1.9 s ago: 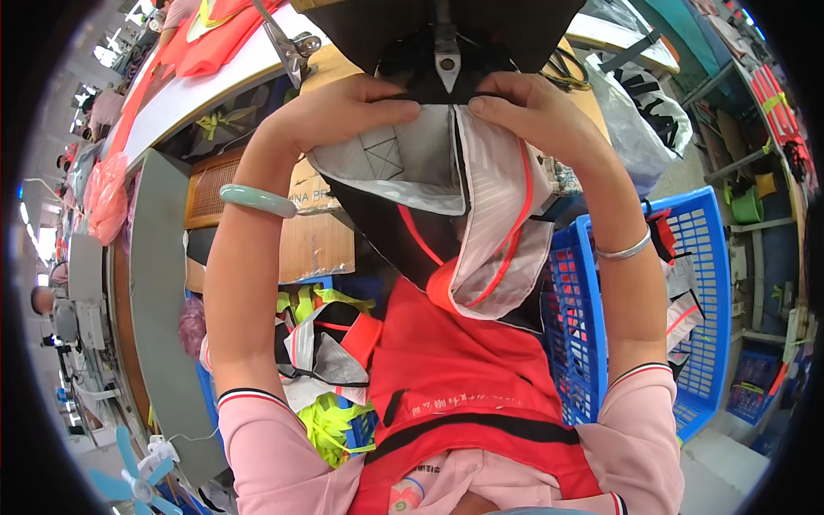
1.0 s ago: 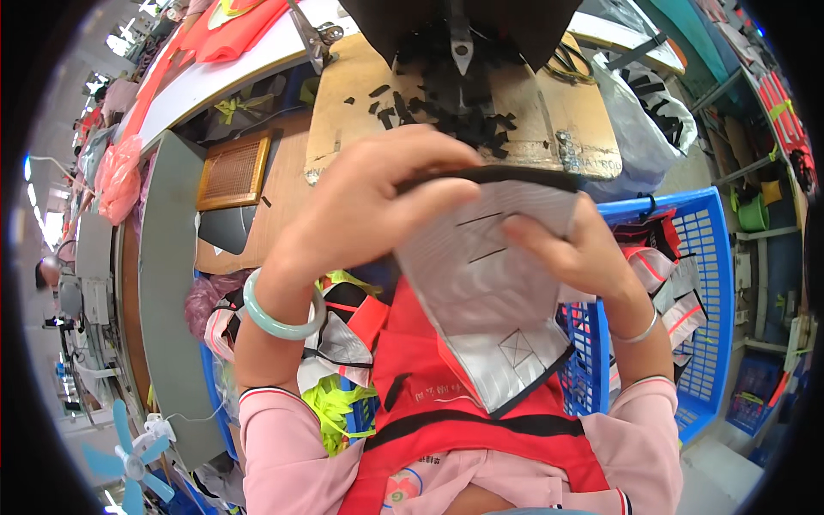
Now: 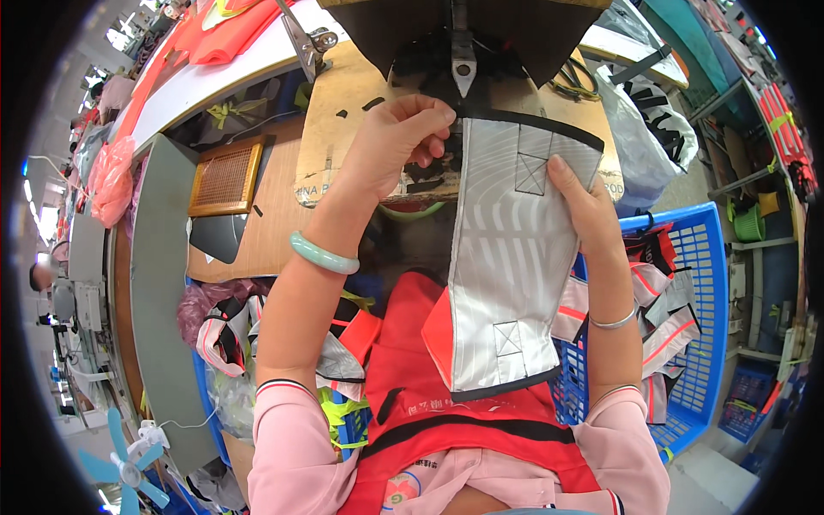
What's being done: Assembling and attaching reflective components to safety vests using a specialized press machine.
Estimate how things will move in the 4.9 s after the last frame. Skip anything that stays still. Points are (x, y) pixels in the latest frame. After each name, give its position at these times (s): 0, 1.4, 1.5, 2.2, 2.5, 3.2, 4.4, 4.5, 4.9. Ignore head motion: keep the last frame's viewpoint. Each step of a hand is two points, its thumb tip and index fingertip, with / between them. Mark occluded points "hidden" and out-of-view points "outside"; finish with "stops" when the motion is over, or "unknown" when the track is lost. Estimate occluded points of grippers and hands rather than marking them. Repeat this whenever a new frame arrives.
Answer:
grey, black and neon-orange safety vest: (512, 251) (666, 324) (673, 333) (638, 334) (636, 344) stops
grey, black and neon-orange safety vest: hidden (334, 336) (334, 336) (331, 342) (316, 341) (353, 358) (453, 357) (460, 353) (438, 360)
grey and neon-orange safety vest with black trim: hidden (265, 337) (265, 337) (262, 340) (253, 338) (204, 313) (289, 329) stops
left hand: (448, 112)/(445, 115) (345, 345)/(333, 325) (351, 355)/(335, 328) (320, 365)/(320, 361) (266, 362)/(268, 352) (127, 337)/(123, 321) (443, 312)/(426, 305) (459, 324)/(448, 306) (453, 375)/(456, 364)
right hand: (554, 159)/(541, 153) (666, 291)/(668, 278) (689, 308)/(692, 297) (668, 286)/(667, 273) (445, 321)/(440, 302) (416, 334)/(412, 305) (441, 437)/(431, 424) (444, 433)/(436, 421) (492, 320)/(483, 272)

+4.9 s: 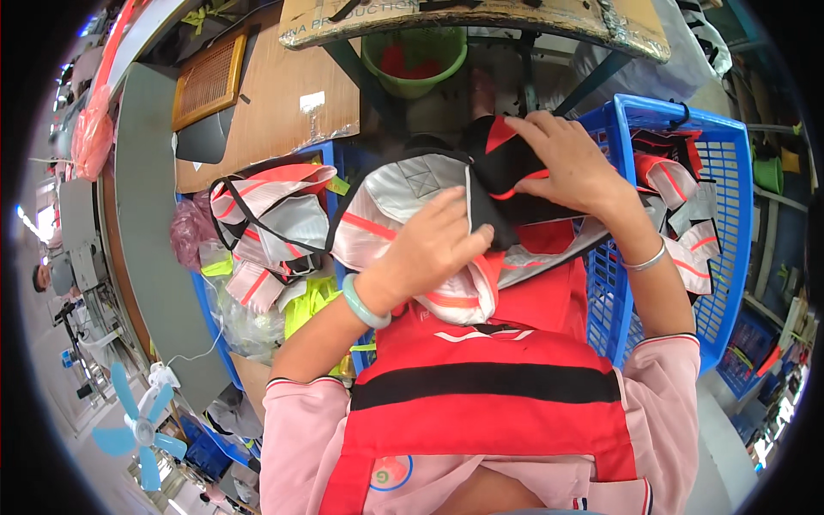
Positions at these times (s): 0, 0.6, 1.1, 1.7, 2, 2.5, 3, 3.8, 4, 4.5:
grey, black and neon-orange safety vest: (463, 225) (477, 203) (477, 251) (442, 265) (429, 267) (447, 266) (444, 242) (478, 240) (491, 235) (550, 241)
left hand: (482, 245)/(487, 228) (440, 174)/(420, 147) (440, 221)/(439, 199) (465, 304)/(456, 279) (492, 306)/(474, 253) (426, 229)/(433, 215) (425, 204)/(431, 174) (436, 186)/(453, 182) (454, 204)/(450, 205) (522, 228)/(505, 149)
right hand: (526, 179)/(514, 120) (479, 252)/(483, 245) (493, 189)/(467, 166) (492, 261)/(473, 249) (500, 240)/(475, 222) (504, 227)/(472, 209) (488, 298)/(462, 233) (464, 218)/(446, 177) (469, 210)/(466, 184) (510, 156)/(526, 137)

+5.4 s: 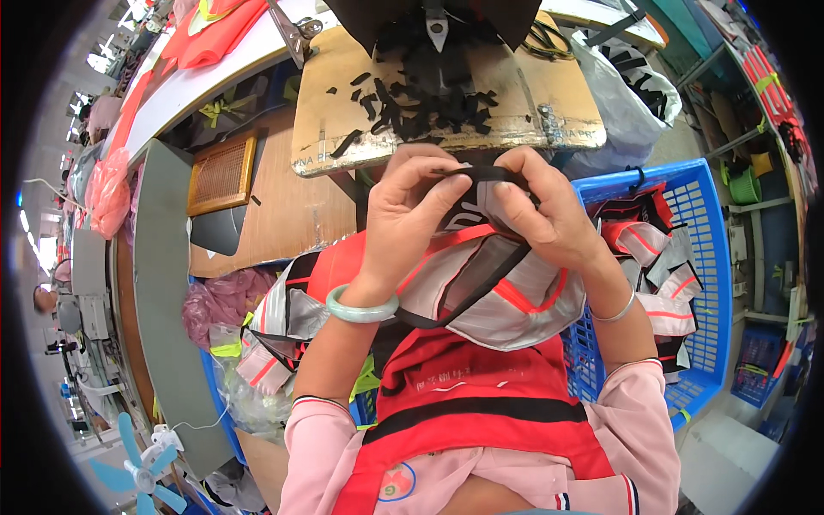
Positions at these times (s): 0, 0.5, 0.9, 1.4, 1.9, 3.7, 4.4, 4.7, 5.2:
grey, black and neon-orange safety vest: (476, 270) (478, 240) (477, 200) (475, 180) (469, 178) (425, 259) (449, 325) (466, 320) (459, 263)
left hand: (462, 184)/(459, 165) (438, 122)/(436, 123) (431, 76)/(423, 92) (426, 54)/(415, 60) (388, 25)/(391, 40) (444, 266)/(428, 255) (430, 322)/(431, 320) (477, 270)/(472, 269) (447, 196)/(431, 178)
right hand: (497, 191)/(495, 175) (471, 143)/(468, 140) (461, 95)/(464, 102) (450, 71)/(456, 71) (464, 63)/(472, 64) (476, 276)/(472, 255) (435, 285)/(441, 294) (500, 298)/(495, 265) (475, 183)/(476, 172)

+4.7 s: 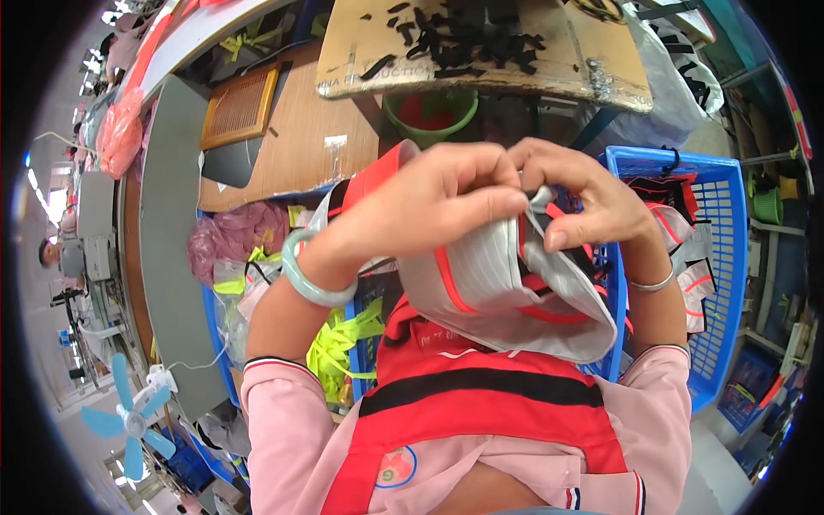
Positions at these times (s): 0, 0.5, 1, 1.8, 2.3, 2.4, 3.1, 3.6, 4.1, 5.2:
grey, black and neon-orange safety vest: (496, 264) (494, 200) (513, 149) (521, 121) (499, 198) (504, 208) (558, 265) (607, 250) (592, 250) (467, 124)
left hand: (517, 207)/(509, 206) (488, 124)/(471, 105) (474, 26)/(473, 20) outside (433, 174)/(427, 159) (426, 196)/(418, 181) (470, 301)/(485, 283) (575, 229)/(559, 219) (509, 215)/(524, 188) (461, 17)/(459, 12)
right hand: (537, 243)/(532, 208) (521, 116)/(520, 108) (513, 29)/(502, 36) (505, 4)/(499, 1) (561, 132)/(549, 125) (578, 151)/(563, 133) (630, 223)/(626, 195) (495, 277)/(497, 254) (574, 220)/(573, 204) (508, 25)/(514, 16)

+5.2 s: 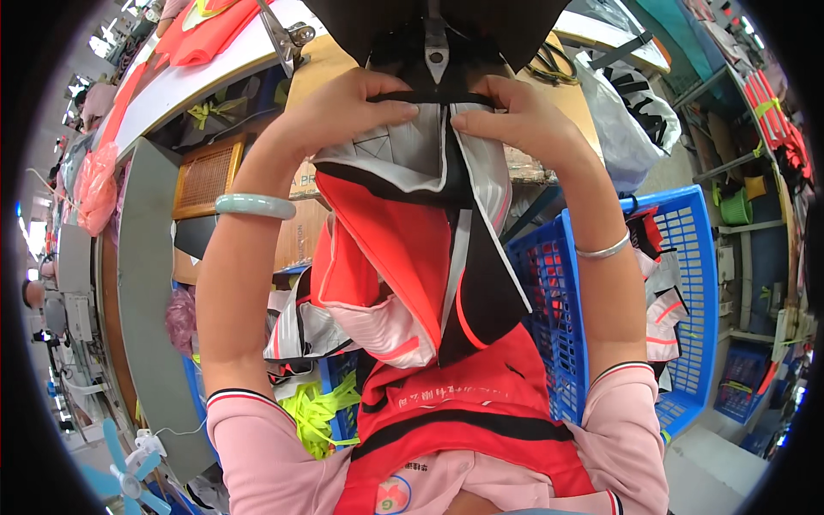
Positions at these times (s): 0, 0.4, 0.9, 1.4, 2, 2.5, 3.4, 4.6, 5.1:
grey, black and neon-orange safety vest: (418, 225) (423, 223) (421, 216) (421, 282) (457, 313) (431, 261) (415, 277) (408, 250) (391, 213)
black-handled scissors: (551, 62) (551, 62) (551, 62) (551, 62) (551, 62) (551, 62) (543, 73) (513, 222) (558, 113)
left hand: (409, 112)/(408, 102) (401, 98)/(399, 87) (387, 106)/(384, 94) (345, 230)/(347, 217) (489, 286)/(476, 251) (451, 206)/(429, 201) (454, 219)/(407, 227) (418, 173)/(397, 158) (397, 120)/(369, 115)
right hand: (454, 121)/(462, 104) (449, 109)/(459, 94) (473, 108)/(476, 99) (536, 264)/(518, 266) (524, 254)/(513, 243) (551, 77)/(561, 75) (554, 84)/(559, 77) (503, 240)/(517, 213) (563, 130)/(581, 120)

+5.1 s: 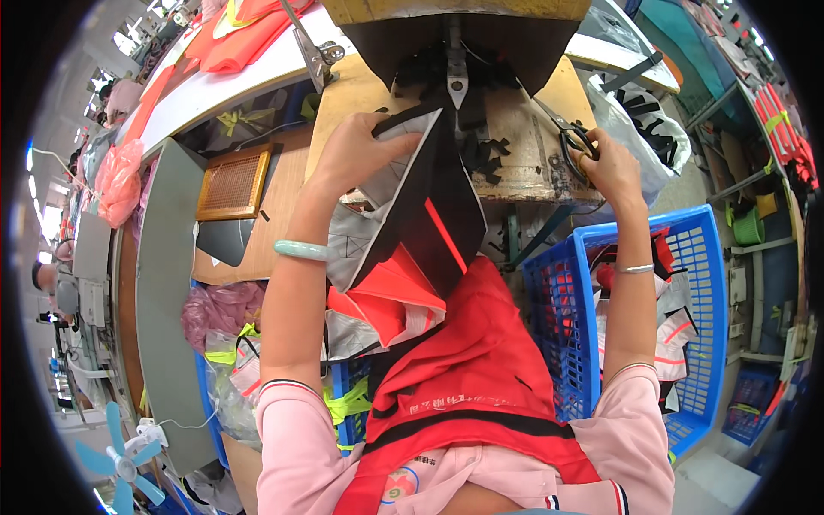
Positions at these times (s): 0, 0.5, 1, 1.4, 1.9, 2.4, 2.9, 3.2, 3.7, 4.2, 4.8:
grey, black and neon-orange safety vest: (412, 225) (416, 230) (465, 267) (511, 282) (483, 299) (487, 315) (472, 295) (473, 271) (471, 237) (470, 227) (463, 222)
left hand: (420, 139)/(395, 134) (440, 169)/(414, 155) (525, 233)/(514, 216) (465, 236)/(452, 223) (505, 325)/(497, 311) (474, 291)/(477, 284) (445, 238)/(437, 202) (449, 197)/(444, 179) (440, 150)/(432, 135) (442, 136)/(443, 124) (439, 130)/(439, 112)
right hand: (575, 152)/(591, 142) (591, 145)/(604, 135) (559, 265)/(575, 253) (610, 310)/(611, 310) (543, 337)/(530, 302) (513, 305)/(518, 294) (518, 234)/(521, 216) (486, 197)/(495, 182) (479, 146)/(487, 133) (479, 129)/(483, 116) (483, 124)/(491, 101)

